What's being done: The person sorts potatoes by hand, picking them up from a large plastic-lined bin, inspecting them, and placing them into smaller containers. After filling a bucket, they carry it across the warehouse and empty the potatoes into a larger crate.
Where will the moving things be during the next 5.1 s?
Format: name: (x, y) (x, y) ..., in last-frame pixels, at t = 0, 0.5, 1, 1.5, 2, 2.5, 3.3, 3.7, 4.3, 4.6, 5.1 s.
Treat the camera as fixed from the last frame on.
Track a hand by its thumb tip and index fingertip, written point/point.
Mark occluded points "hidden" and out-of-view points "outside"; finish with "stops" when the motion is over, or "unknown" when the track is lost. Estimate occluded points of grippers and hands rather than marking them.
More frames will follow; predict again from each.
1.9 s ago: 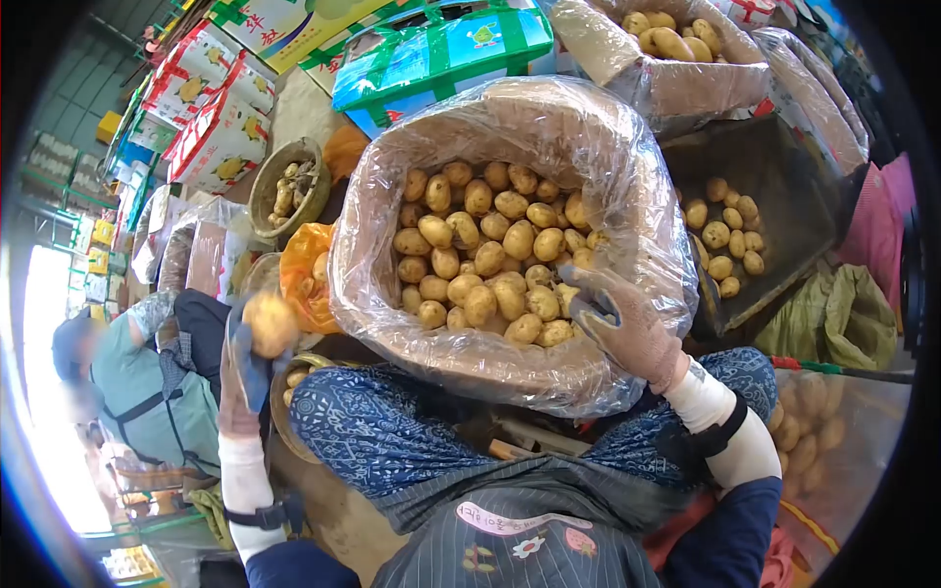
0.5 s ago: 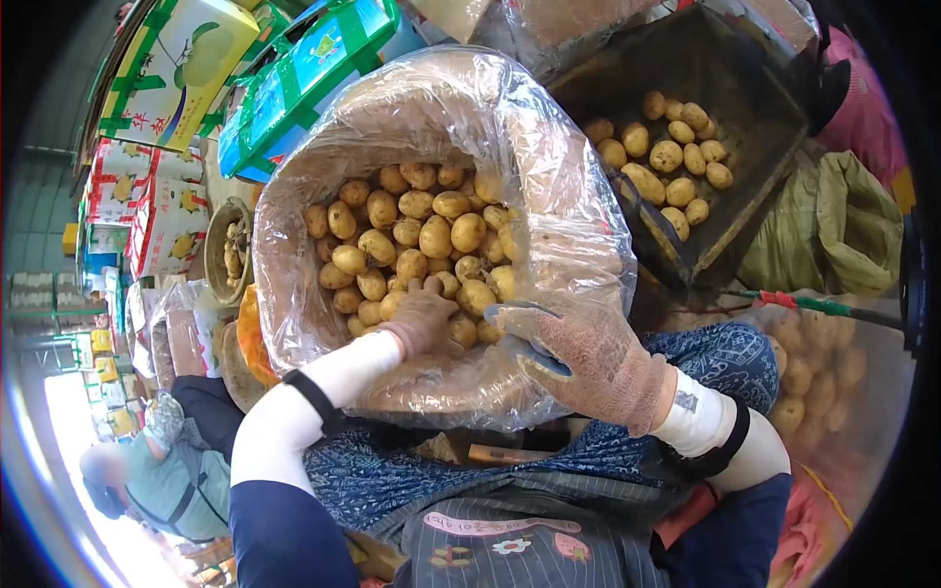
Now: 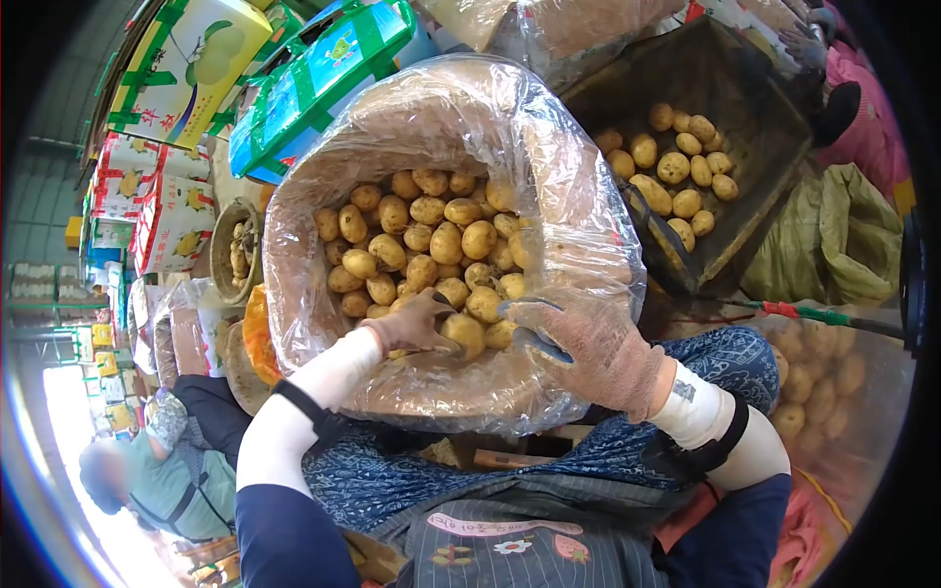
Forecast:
pair of potatoes: (456, 332) (334, 349) (246, 442) hidden hidden hidden hidden hidden hidden hidden hidden
potato: hidden hidden hidden hidden (356, 278) (380, 257) hidden hidden hidden hidden hidden
large oval potato: hidden hidden hidden hidden (408, 312) (408, 312) (408, 312) (411, 304) (439, 304) (433, 358) (470, 362)
left hand: (457, 355)/(452, 310) (270, 324)/(358, 322) (219, 443)/(242, 421) (336, 468)/(313, 453) (367, 285)/(357, 244) (387, 292)/(376, 250) (286, 450)/(270, 441) (419, 312)/(415, 272) (426, 331)/(435, 264) (414, 422)/(408, 327) (469, 422)/(436, 340)
right hand: (531, 348)/(510, 313) (492, 337)/(477, 307) (515, 340)/(484, 318) (504, 357)/(482, 327) (531, 359)/(505, 320) (542, 367)/(518, 328) (515, 353)/(495, 318) (529, 368)/(502, 317) (541, 341)/(521, 301) (519, 347)/(497, 315) (437, 383)/(440, 312)

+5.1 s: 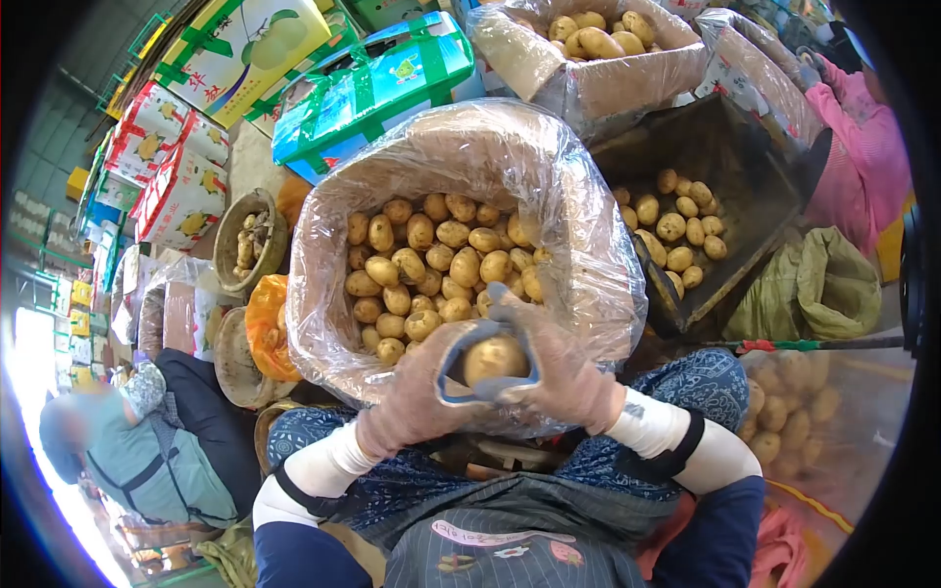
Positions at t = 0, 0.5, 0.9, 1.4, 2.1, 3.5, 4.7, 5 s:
large oval potato: (494, 363) (508, 373) (502, 371) (217, 401) hidden hidden hidden hidden
left hand: (504, 405)/(486, 328) (508, 423)/(495, 334) (499, 425)/(488, 333) (220, 409)/(192, 383) (267, 431)/(247, 423) (382, 298)/(390, 260) (465, 325)/(499, 299) (457, 297)/(515, 308)
right hand: (486, 363)/(493, 303) (533, 317)/(523, 295) (526, 327)/(516, 304) (519, 381)/(495, 339) (518, 362)/(506, 333) (577, 334)/(566, 295) (551, 344)/(544, 331) (553, 327)/(545, 307)

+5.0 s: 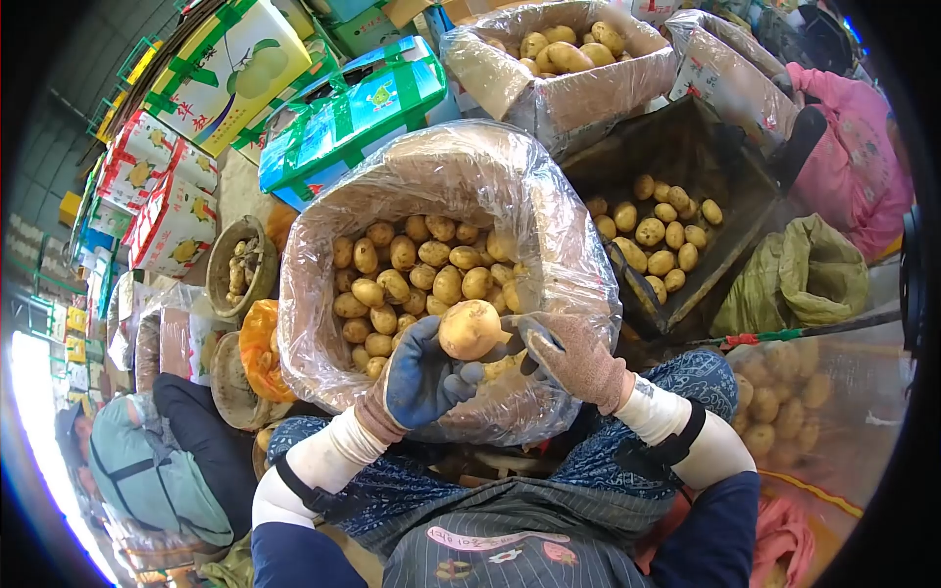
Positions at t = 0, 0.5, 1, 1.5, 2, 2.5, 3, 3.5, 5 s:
large potato: (470, 329) (479, 332) (499, 348) (504, 334) (509, 346) (484, 333) (244, 469) hidden hidden
left hand: (431, 312)/(487, 319) (439, 319)/(490, 318) (487, 369)/(497, 328) (510, 382)/(492, 294) (508, 400)/(496, 302) (488, 385)/(463, 293) (247, 466)/(234, 464) (312, 488)/(282, 478) (295, 503)/(310, 500)
right hand: (524, 335)/(517, 317) (516, 341)/(507, 323) (528, 323)/(523, 307) (517, 381)/(524, 293) (539, 390)/(541, 298) (563, 325)/(550, 312) (554, 336)/(550, 299) (549, 319)/(537, 296) (445, 361)/(431, 343)

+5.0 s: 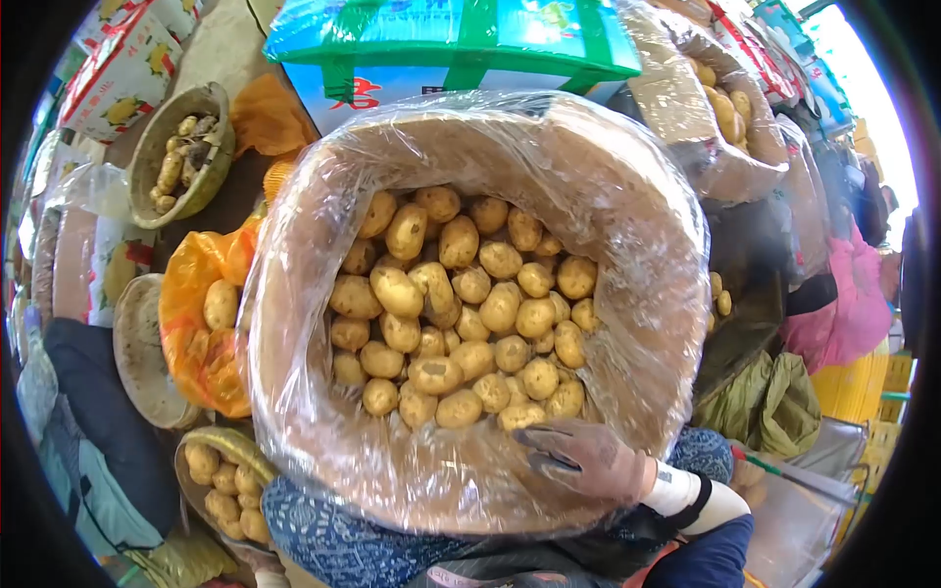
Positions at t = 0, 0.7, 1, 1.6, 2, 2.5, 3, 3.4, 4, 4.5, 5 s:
yellow bucket: (231, 488) (231, 488) (231, 488) (231, 488) (231, 488) (218, 489) (248, 483) (235, 579) hidden hidden hidden
pair of potatoes: hidden hidden (521, 257) (509, 432) (275, 572) (201, 526) hidden hidden hidden hidden hidden
left hand: (224, 507)/(236, 496) (226, 526)/(243, 518) (230, 536)/(247, 526) (229, 542)/(245, 536) (273, 566)/(289, 564) (197, 521)/(190, 500) (210, 500)/(208, 484) outside/(207, 581) unknown
right hand: (542, 464)/(520, 433) (503, 283)/(517, 242) (497, 282)/(513, 243) (671, 384)/(484, 392) outside/(259, 560) (203, 538)/(195, 520) (286, 488)/(306, 454) (306, 587)/(305, 550) unknown

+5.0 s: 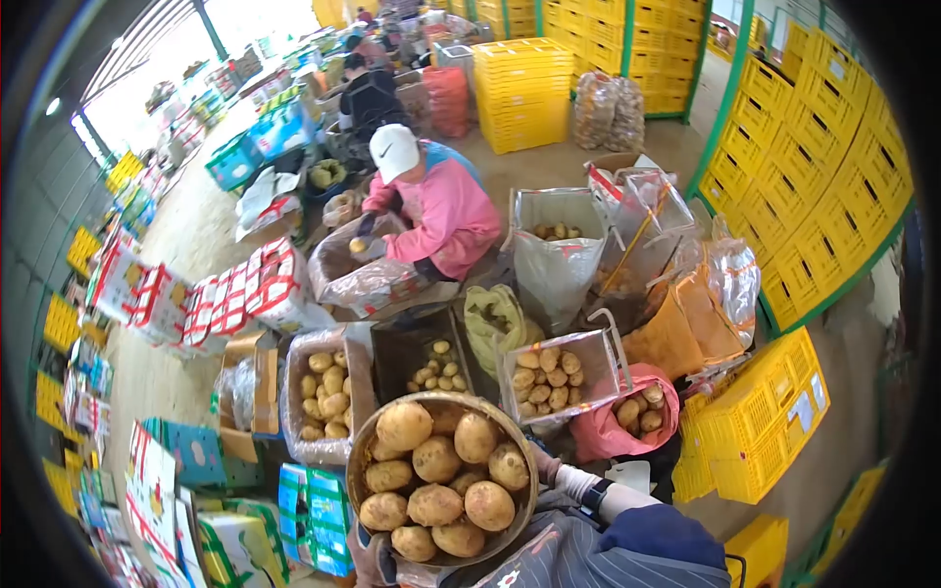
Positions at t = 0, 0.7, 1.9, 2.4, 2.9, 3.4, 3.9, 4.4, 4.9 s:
yellow bucket: (441, 481) (545, 259) (573, 231) (572, 232) (583, 205) (483, 232) (375, 532) outside outside
left hand: (385, 531)/(379, 514) (510, 237)/(512, 220) (546, 201)/(543, 206) (539, 204)/(544, 207) (560, 184)/(556, 182) (487, 285)/(472, 271) (400, 560)/(383, 562) outside outside
right hand: (504, 448)/(492, 443) (595, 305)/(587, 314) (627, 219)/(628, 219) (618, 194)/(622, 183) (645, 228)/(653, 220) (557, 310)/(550, 311) (465, 433)/(465, 432) (458, 514)/(460, 501) (473, 445)/(485, 435)

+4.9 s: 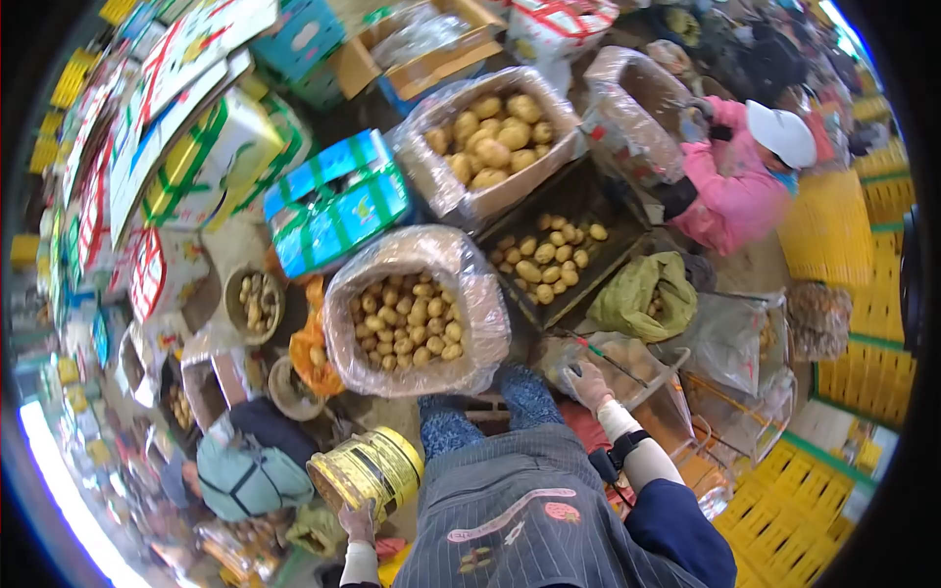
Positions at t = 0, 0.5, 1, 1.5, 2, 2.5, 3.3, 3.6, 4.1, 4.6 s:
yellow bucket: (366, 473) (367, 459) (370, 454) (353, 449) (353, 449) (353, 449) (353, 449) (353, 449) (353, 449) hidden
large round potato: hidden hidden hidden hidden (411, 331) (427, 356) (447, 386) (444, 381) (593, 425) hidden
left hand: (372, 503)/(360, 495) (375, 478)/(370, 479) (401, 457)/(394, 460) (398, 346)/(389, 332) (420, 344)/(423, 322) (432, 372)/(427, 339) (452, 404)/(443, 375) (448, 395)/(437, 368) (389, 383)/(389, 368) (363, 394)/(360, 378)
right hand: (559, 368)/(568, 369) (511, 365)/(524, 349) (485, 321)/(487, 312) (475, 319)/(480, 308) (471, 324)/(471, 302) (471, 323)/(477, 308) (455, 377)/(448, 365) (456, 380)/(446, 369) (590, 445)/(599, 422) (591, 431)/(602, 420)

